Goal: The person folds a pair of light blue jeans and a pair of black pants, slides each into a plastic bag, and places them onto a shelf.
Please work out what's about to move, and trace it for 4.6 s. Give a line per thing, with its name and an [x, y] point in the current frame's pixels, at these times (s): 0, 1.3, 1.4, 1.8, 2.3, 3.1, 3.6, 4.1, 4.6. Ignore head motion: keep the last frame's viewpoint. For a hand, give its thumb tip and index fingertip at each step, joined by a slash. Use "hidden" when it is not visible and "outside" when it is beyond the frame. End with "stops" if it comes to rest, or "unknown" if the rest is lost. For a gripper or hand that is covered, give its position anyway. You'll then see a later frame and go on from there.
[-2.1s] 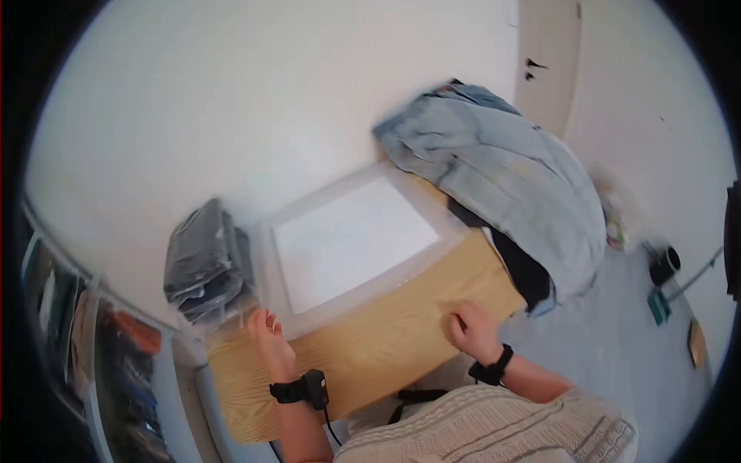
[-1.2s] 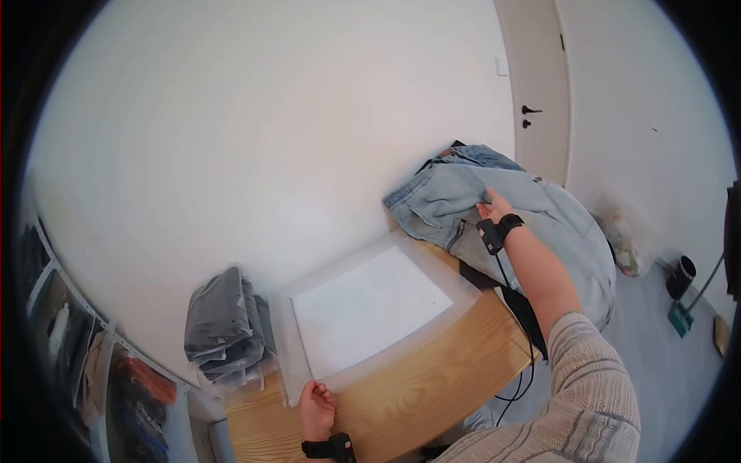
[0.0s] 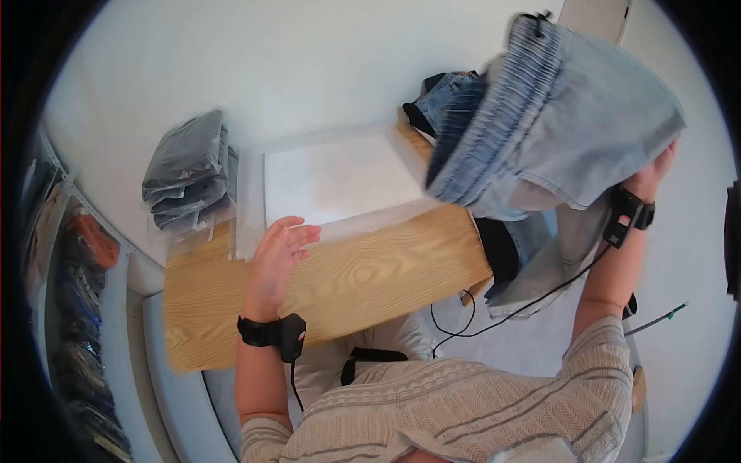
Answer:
light blue cargo jeans: [585, 127] [346, 321] [343, 321] [354, 326] [369, 346] [430, 286] [311, 210] [339, 225] [346, 223]
left hand: [282, 227]/[297, 222] [227, 339]/[217, 312] [229, 337]/[220, 307] [275, 325]/[264, 300] [288, 355]/[278, 336] [138, 329]/[122, 314] [175, 200]/[171, 192] [192, 221]/[170, 211] [195, 221]/[175, 210]
right hand: [671, 128]/[658, 105] [479, 310]/[475, 292] [478, 322]/[477, 299] [445, 318]/[444, 296] [445, 326]/[440, 319] [640, 235]/[645, 224] [458, 102]/[459, 89] [482, 175]/[484, 163] [489, 182]/[501, 185]

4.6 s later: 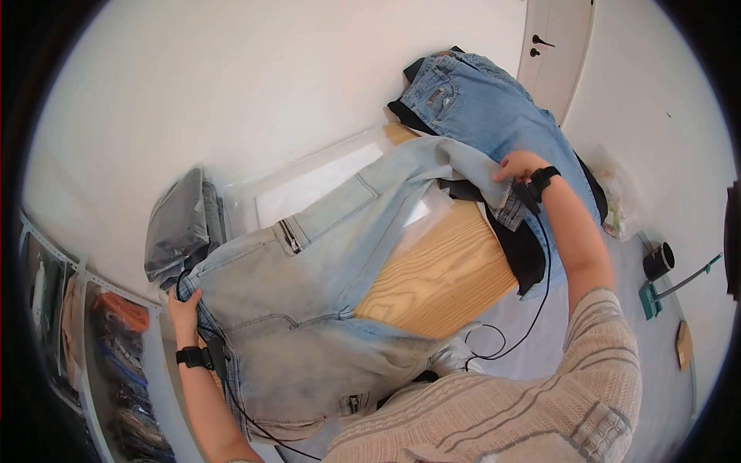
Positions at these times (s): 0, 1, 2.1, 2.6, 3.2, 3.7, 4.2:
light blue cargo jeans: [330, 284] [321, 300] [342, 279] [390, 262] [393, 259] [373, 278] [365, 294]
left hand: [199, 291]/[179, 282] [196, 289]/[171, 281] [361, 363]/[366, 331] [366, 356]/[353, 313] [366, 360]/[353, 314] [289, 384]/[273, 360] [310, 445]/[295, 433]
right hand: [496, 176]/[511, 174] [497, 295]/[486, 289] [557, 314]/[558, 308] [558, 157]/[560, 136] [576, 159]/[568, 163] [593, 157]/[577, 155] [574, 238]/[570, 232]

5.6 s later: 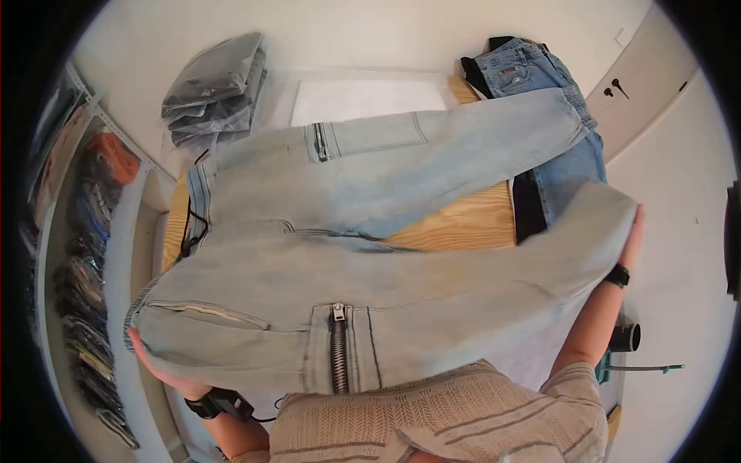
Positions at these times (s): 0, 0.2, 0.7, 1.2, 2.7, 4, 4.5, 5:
light blue cargo jeans: [382, 272] [369, 271] [359, 183] [394, 174] [391, 179] [352, 215] [345, 222] [352, 225]
left hand: [159, 340]/[137, 318] [115, 318]/[111, 295] [188, 182]/[201, 173] [262, 287]/[252, 230] [225, 276]/[233, 233] [280, 294]/[269, 254] [295, 282]/[298, 231] [292, 292]/[303, 249]
right hand: [640, 206]/[624, 202] [669, 194]/[658, 189] [536, 106]/[532, 109] [541, 124]/[546, 109] [565, 127]/[567, 134] [472, 236]/[476, 214] [351, 260]/[345, 245] [369, 278]/[352, 262]

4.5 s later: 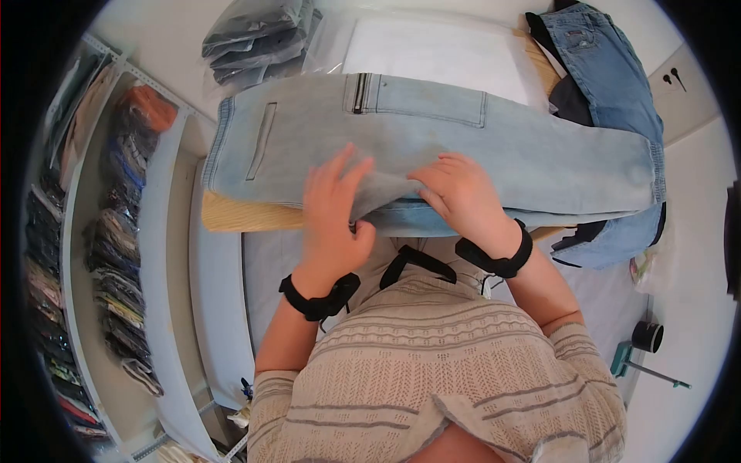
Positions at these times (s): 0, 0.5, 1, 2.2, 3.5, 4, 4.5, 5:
light blue cargo jeans: [417, 156] [422, 161] [419, 164] [419, 166] [498, 168] [478, 179] [487, 184] [487, 183]
left hand: [357, 218]/[367, 160] [351, 230]/[369, 182] [303, 215]/[317, 192] [314, 215]/[331, 177] [254, 223]/[262, 190] [400, 236]/[413, 217] [399, 242]/[408, 232] [383, 268]/[404, 232]
right hand: [420, 198]/[416, 181] [436, 220]/[421, 200] [458, 224]/[442, 206] [524, 215]/[509, 190] [651, 224]/[653, 215] [650, 200]/[652, 212] [660, 209]/[653, 207] [663, 205]/[655, 203]

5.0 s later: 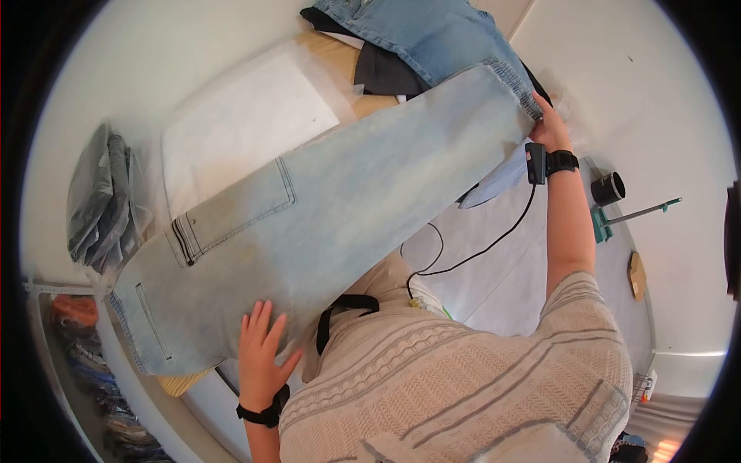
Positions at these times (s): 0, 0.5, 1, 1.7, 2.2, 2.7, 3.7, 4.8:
light blue cargo jeans: [324, 226] [318, 217] [314, 216] [315, 221] [286, 214] [278, 227] [247, 257] [230, 253]
left hand: [295, 355]/[285, 321] [258, 355]/[228, 327] [268, 359]/[233, 328] [246, 360]/[238, 327] [246, 349]/[239, 314] [189, 327]/[163, 304] [255, 343]/[240, 323] [205, 340]/[201, 340]
right hand: [533, 92]/[525, 96] [502, 71]/[508, 64] [502, 65]/[502, 61] [491, 70]/[513, 79] [509, 3]/[527, 9] [491, 45]/[510, 43] [323, 278]/[293, 269] [263, 259]/[275, 248]

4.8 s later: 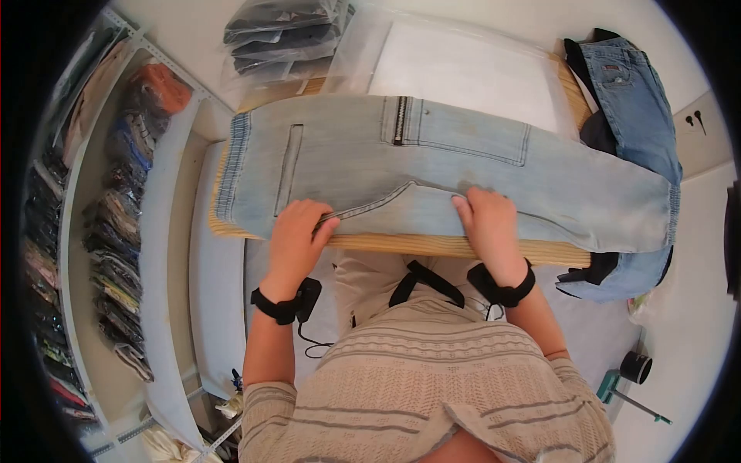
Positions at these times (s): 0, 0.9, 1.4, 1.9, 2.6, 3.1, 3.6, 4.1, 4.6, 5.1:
light blue cargo jeans: [434, 174] [469, 170] [493, 181] [512, 186] [485, 177] [473, 173] [482, 177] [441, 176] [416, 171] [416, 171]
left hand: [332, 218]/[325, 214] [415, 220]/[431, 194] [427, 213]/[435, 185] [425, 213]/[434, 185] [426, 213]/[434, 187] [425, 215]/[434, 186] [426, 214]/[435, 185] [425, 213]/[434, 185] [425, 214]/[421, 192] [238, 233]/[218, 223]
right hand: [453, 203]/[468, 204] [461, 199]/[473, 206] [564, 229]/[569, 238] [617, 250]/[632, 240] [673, 224]/[664, 214] [673, 229]/[665, 217] [693, 193]/[678, 177] [483, 226]/[486, 178] [464, 229]/[472, 178] [437, 231]/[439, 192]

